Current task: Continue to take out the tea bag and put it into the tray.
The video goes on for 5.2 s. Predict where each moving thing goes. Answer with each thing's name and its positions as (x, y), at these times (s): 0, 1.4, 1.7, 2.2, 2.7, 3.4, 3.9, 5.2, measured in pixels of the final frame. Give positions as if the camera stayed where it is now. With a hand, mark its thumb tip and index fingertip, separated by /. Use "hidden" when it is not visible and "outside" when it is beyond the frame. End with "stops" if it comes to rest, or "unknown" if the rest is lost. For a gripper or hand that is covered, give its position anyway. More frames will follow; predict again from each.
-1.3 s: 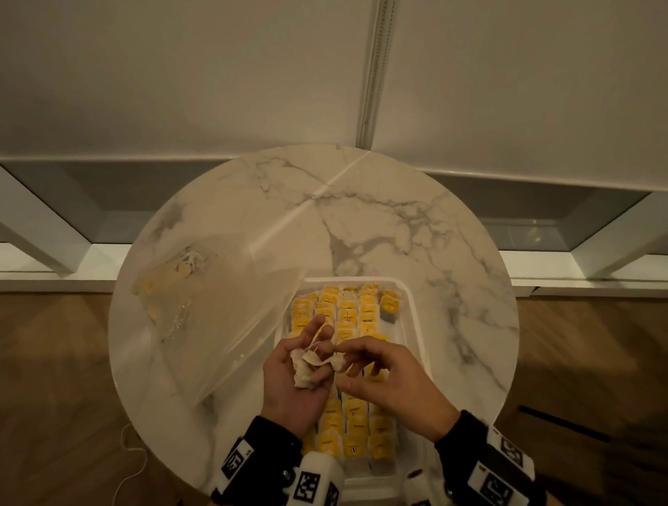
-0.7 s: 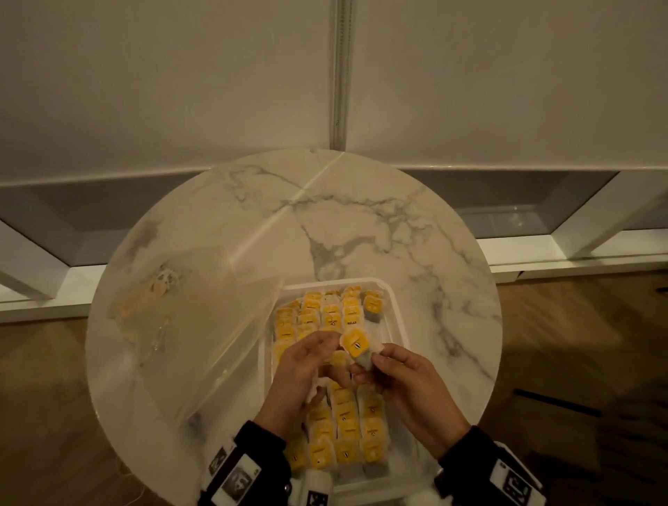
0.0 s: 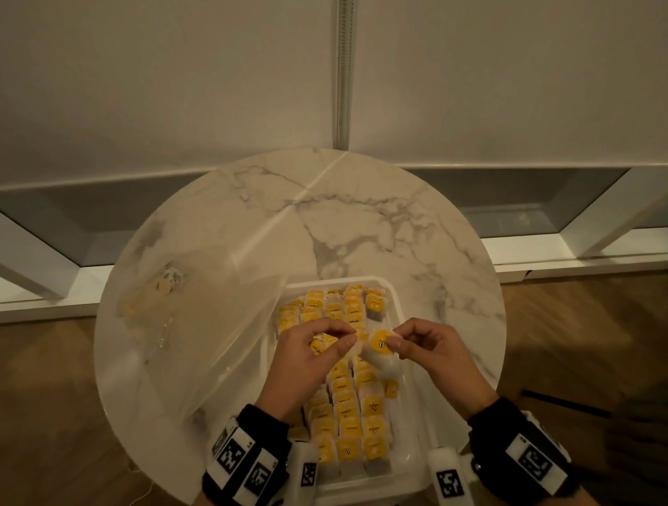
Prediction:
tea bag with yellow tag: (381, 345) (375, 312) (376, 309) hidden hidden hidden (377, 316) (377, 316)
tea bag with yellow tag: (322, 346) (276, 389) (282, 388) (315, 389) (346, 336) (372, 346) (379, 328) (378, 328)
left hand: (352, 336)/(355, 332) (275, 351)/(297, 351) (279, 350)/(304, 351) (298, 334)/(316, 323) (315, 324)/(329, 310) (352, 355)/(357, 350) (291, 391)/(301, 389) (279, 402)/(284, 393)
right hand: (388, 341)/(387, 345) (386, 301)/(380, 306) (385, 292)/(381, 298) (325, 344)/(336, 350) (351, 338)/(360, 336) (374, 339)/(381, 339) (377, 321)/(379, 321) (383, 334)/(375, 330)

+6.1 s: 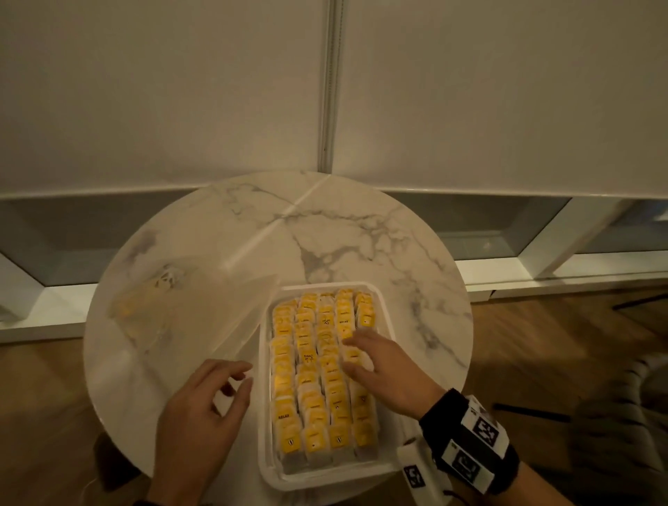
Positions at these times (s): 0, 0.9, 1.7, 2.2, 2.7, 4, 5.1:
clear plastic zip bag: (193, 321) (194, 311) (160, 311) (183, 323) (194, 309) (189, 320) (189, 320)
bunch of tea bags: hidden hidden hidden hidden (202, 323) (384, 375) (336, 413)
left hand: (253, 380)/(255, 372) (130, 306)/(132, 302) (152, 332)/(153, 334) (154, 341)/(148, 320) (155, 312)/(167, 310) (261, 335)/(266, 322) (332, 373)/(356, 372)
right hand: (342, 361)/(341, 337) (232, 379)/(214, 369) (155, 349)/(150, 359) unknown

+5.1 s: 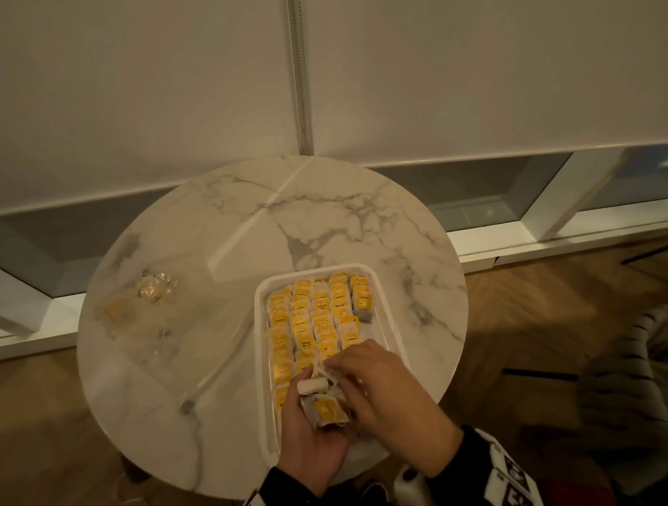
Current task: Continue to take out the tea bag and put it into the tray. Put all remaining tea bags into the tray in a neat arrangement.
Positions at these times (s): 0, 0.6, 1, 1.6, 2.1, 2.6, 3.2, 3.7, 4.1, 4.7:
bunch of tea bags: (323, 401) (337, 393) (336, 384) (324, 377) (298, 383) (288, 382) (287, 382) (288, 382) (288, 384) (295, 383)
tea bag with yellow tag: hidden (359, 372) (359, 365) (393, 324) (361, 308) (374, 327) (361, 309) (360, 304) stops
tea bag with yellow tag: hidden (348, 341) (345, 339) (330, 341) (303, 352) (294, 352) (293, 351) (297, 353) (298, 353) (309, 347)
left hand: (316, 362)/(341, 358) (332, 357)/(343, 357) (338, 350)/(346, 346) (322, 349)/(330, 343) (295, 360)/(300, 351) (282, 358)/(293, 352) (281, 355)/(293, 351) (285, 356)/(295, 350) (289, 357)/(296, 349) (301, 349)/(307, 342)
right hand: (332, 378)/(319, 368) (362, 338)/(354, 334) (357, 359)/(358, 357) (407, 312)/(395, 308) (373, 310)/(374, 312) (378, 318)/(381, 318) (359, 291)/(355, 291) (367, 332)/(365, 337) (358, 326)/(353, 330) (305, 336)/(314, 346)

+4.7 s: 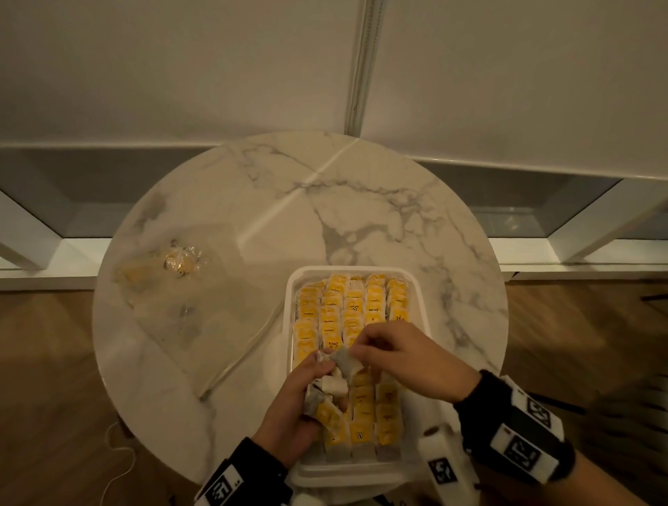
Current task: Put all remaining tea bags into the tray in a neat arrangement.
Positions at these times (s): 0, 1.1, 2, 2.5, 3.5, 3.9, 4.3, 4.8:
bunch of tea bags: (328, 396) (345, 390) (356, 403) (354, 391) (352, 387) (360, 396) (358, 381) (316, 385)
tea bag with yellow tag: (348, 361) (423, 365) (400, 374) (388, 344) (423, 359) (406, 363) (412, 360) (402, 339)
left hand: (339, 361)/(343, 352) (362, 352)/(371, 346) (388, 373)/(379, 378) (384, 352)/(374, 357) (375, 354)/(374, 359) (392, 363)/(394, 364) (397, 351)/(396, 353) (342, 353)/(342, 356)
right hand: (348, 350)/(354, 361) (422, 338)/(411, 332) (397, 381)/(394, 327) (403, 346)/(400, 329) (434, 348)/(417, 344) (420, 349)/(406, 342) (426, 362)/(415, 358) (405, 333)/(402, 331)

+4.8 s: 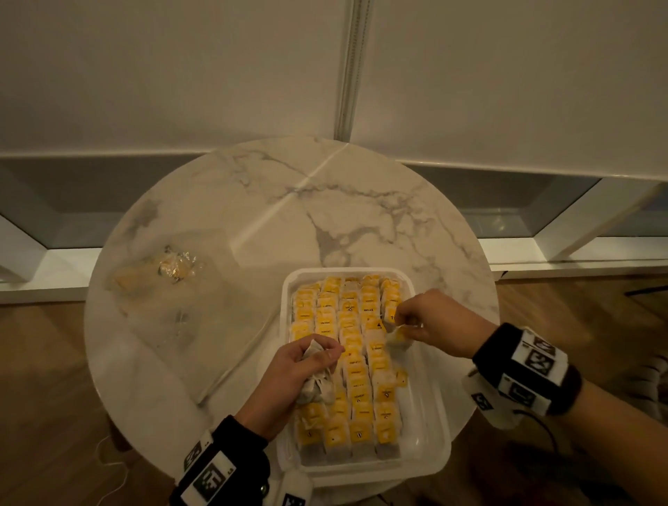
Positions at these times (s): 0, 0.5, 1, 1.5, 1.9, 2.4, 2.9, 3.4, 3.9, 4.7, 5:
bunch of tea bags: (315, 385) (304, 390) (307, 390) (309, 385) (326, 382) (345, 396) (352, 387) (341, 389) (311, 397) stops
tea bag with yellow tag: (398, 337) (390, 326) (392, 319) (393, 313) (395, 308) (395, 308) (395, 308) (395, 308) (395, 308) hidden hidden
tea bag with yellow tag: hidden hidden hidden hidden hidden (374, 345) (376, 362) (403, 327) (396, 341) (394, 326) (392, 319)
tea bag with yellow tag: hidden hidden hidden hidden (322, 413) (338, 422) (348, 412) (339, 412) (309, 423) stops
left hand: (340, 352)/(340, 355) (327, 360)/(332, 359) (330, 364)/(335, 365) (331, 353)/(336, 361) (327, 327)/(354, 347) (363, 347)/(375, 369) (374, 346)/(385, 349) (355, 337)/(368, 366) (322, 351)/(335, 371) stops
right hand: (401, 331)/(398, 330) (392, 310)/(392, 312) (397, 343)/(394, 347) (391, 324)/(385, 328) (334, 345)/(339, 362) (382, 331)/(383, 334) (391, 372)/(373, 353) (412, 322)/(413, 320) (395, 336)/(396, 340) (403, 330)/(398, 322) (392, 348)/(386, 354)

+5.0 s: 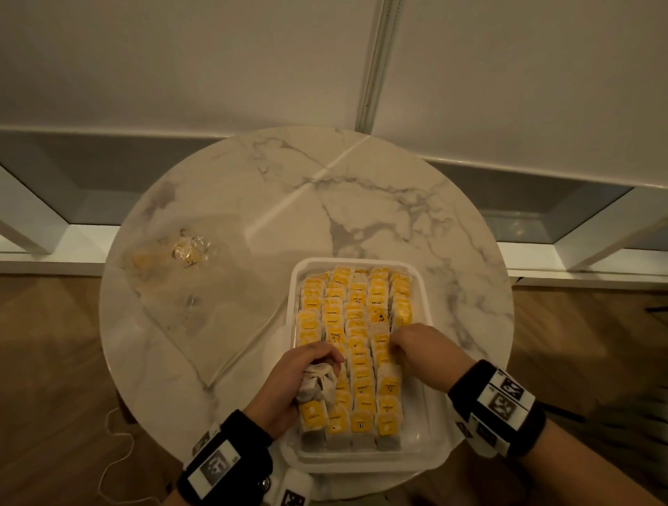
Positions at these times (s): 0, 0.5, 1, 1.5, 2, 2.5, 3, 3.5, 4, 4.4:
bunch of tea bags: (316, 387) (318, 381) (344, 376) (351, 368) (354, 375) (344, 467) (311, 502) outside (299, 499) (304, 480)
tea bag with yellow tag: (313, 414) (315, 407) (339, 397) (355, 382) (368, 404) (438, 386) (422, 372) (397, 355) (400, 354) hidden
left hand: (330, 344)/(343, 365) (328, 336)/(343, 356) (350, 324)/(372, 346) (347, 330)/(365, 344) (352, 338)/(369, 356) (373, 429)/(373, 427) (348, 456)/(339, 478) (333, 463)/(320, 485) (330, 441)/(333, 459) (330, 421)/(336, 447)
right hand: (400, 349)/(393, 353) (395, 341)/(389, 347) (358, 385)/(342, 349) (351, 392)/(377, 376) (375, 410)/(385, 415) (443, 387)/(452, 392) (421, 367)/(420, 366) (405, 347)/(405, 347) (413, 355)/(399, 351) (400, 362)/(389, 366)

